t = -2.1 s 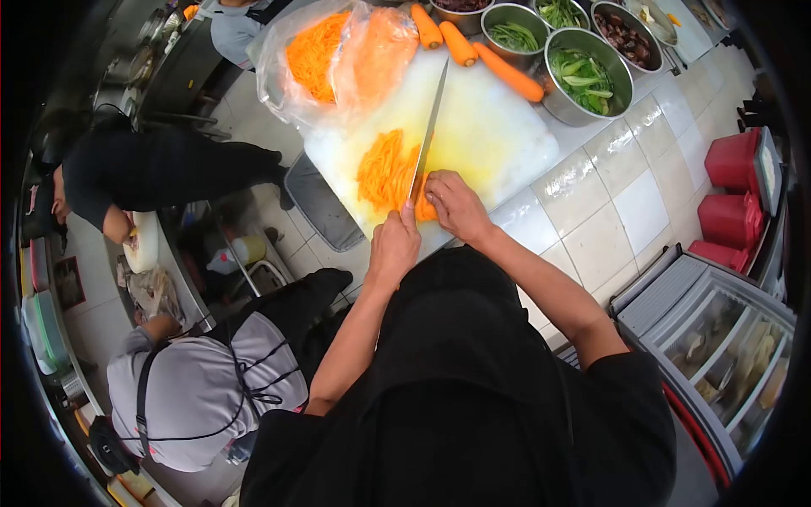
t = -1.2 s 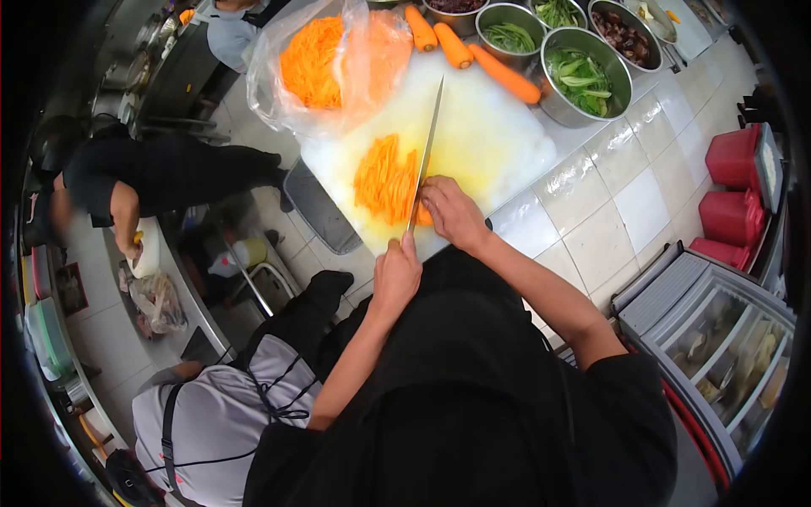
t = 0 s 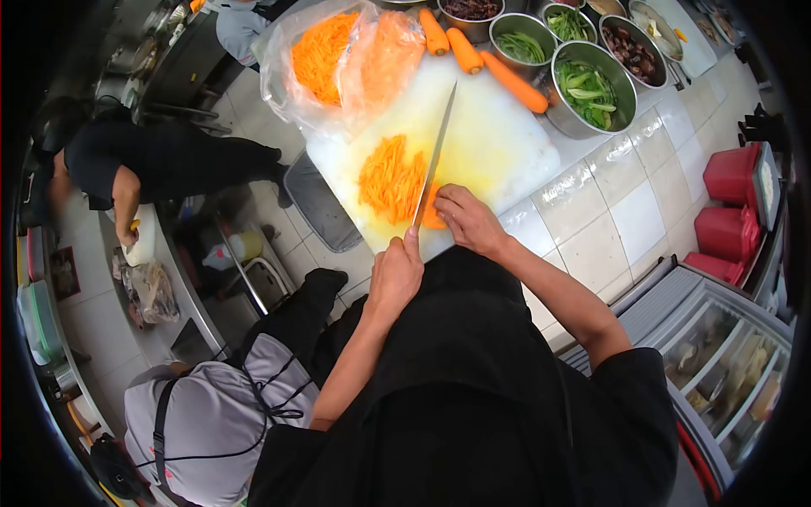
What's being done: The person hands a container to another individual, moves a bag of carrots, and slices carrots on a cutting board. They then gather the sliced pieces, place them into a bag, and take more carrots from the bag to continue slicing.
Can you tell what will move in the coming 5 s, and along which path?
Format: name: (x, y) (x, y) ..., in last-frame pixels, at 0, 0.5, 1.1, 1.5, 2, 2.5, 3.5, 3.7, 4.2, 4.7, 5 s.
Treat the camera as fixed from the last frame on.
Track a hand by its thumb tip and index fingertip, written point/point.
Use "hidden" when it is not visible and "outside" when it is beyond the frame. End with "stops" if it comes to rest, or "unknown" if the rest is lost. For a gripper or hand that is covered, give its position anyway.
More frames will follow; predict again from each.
chef's knife with yellow handle: (427, 184) (434, 173) (436, 181) (437, 177) (435, 187) (437, 178) (433, 192) (438, 175) (438, 194) (473, 197) (465, 197)
left hand: (412, 225)/(406, 249) (421, 214)/(413, 235) (424, 230)/(417, 250) (427, 222)/(421, 242) (420, 233)/(413, 256) (423, 225)/(416, 245) (418, 241)/(409, 261) (421, 222)/(413, 242) (425, 242)/(416, 260) (459, 251)/(447, 266) (454, 248)/(444, 264)
right hand: (445, 211)/(438, 200) (448, 214)/(439, 202) (447, 213)/(439, 202) (452, 212)/(442, 201) (453, 213)/(444, 204) (454, 213)/(440, 204) (447, 218)/(440, 208) (447, 214)/(441, 207) (459, 212)/(443, 209) (487, 232)/(473, 228) (481, 229)/(466, 223)

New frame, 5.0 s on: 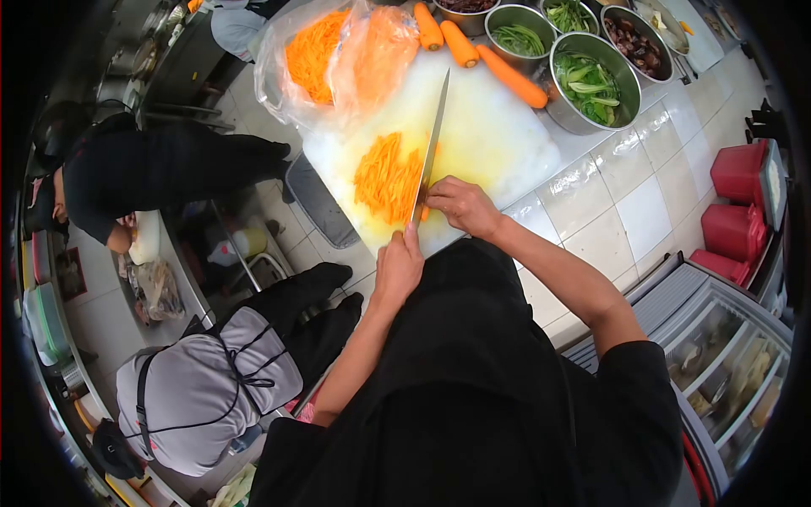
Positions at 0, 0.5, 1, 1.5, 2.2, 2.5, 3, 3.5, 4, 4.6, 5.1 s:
chef's knife with yellow handle: (426, 174) (399, 162) (397, 150) (388, 152) (358, 162) (375, 145) (369, 153) (384, 176) (367, 180) (360, 188) (315, 203)
bunch of julienned carrot strips: (388, 179) (388, 179) (388, 179) (388, 179) (388, 179) (388, 179) (388, 179) (388, 179) (388, 179) (388, 179) (366, 167)
left hand: (413, 222)/(409, 240) (383, 208)/(382, 229) (382, 197)/(381, 217) (374, 192)/(379, 217) (341, 204)/(345, 220) (360, 203)/(351, 215) (362, 203)/(352, 210) (371, 216)/(360, 219) (351, 221)/(340, 224) (344, 233)/(332, 238) (304, 255)/(301, 269)
right hand: (445, 205)/(427, 199) (416, 188)/(403, 184) (407, 182)/(398, 178) (413, 183)/(407, 178) (382, 150)/(384, 132) (364, 170)/(372, 154) (363, 180)/(378, 165) (363, 168)/(373, 160) (380, 128)/(385, 126) (373, 106)/(371, 104) (382, 170)/(385, 136)

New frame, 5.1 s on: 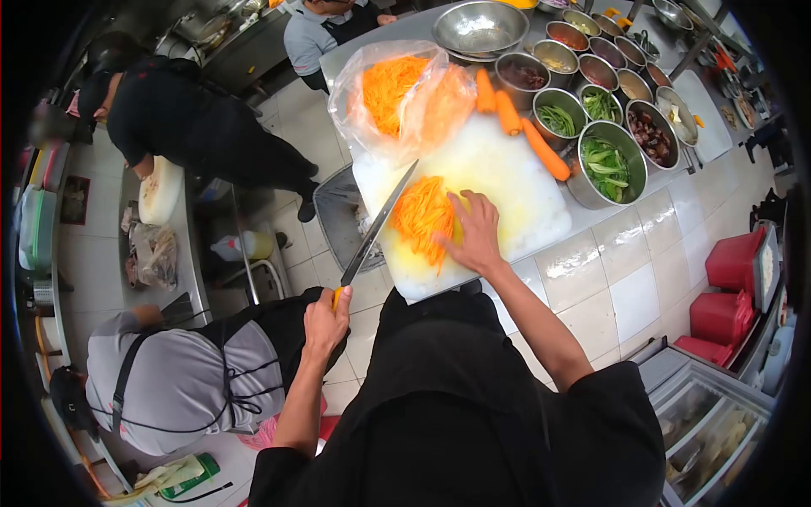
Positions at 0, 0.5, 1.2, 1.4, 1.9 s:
chef's knife with yellow handle: (369, 238) (400, 246) (398, 249) (399, 254) (389, 227)
bunch of julienned carrot strips: (424, 217) (432, 214) (441, 203) (447, 204) (451, 169)
left hand: (347, 286)/(336, 299) (379, 295)/(370, 311) (366, 281)/(363, 300) (366, 276)/(361, 305) (346, 254)/(344, 288)
right hand: (445, 225)/(455, 195) (432, 240)/(454, 186) (421, 206)/(462, 191) (430, 202)/(457, 188) (436, 167)/(457, 153)

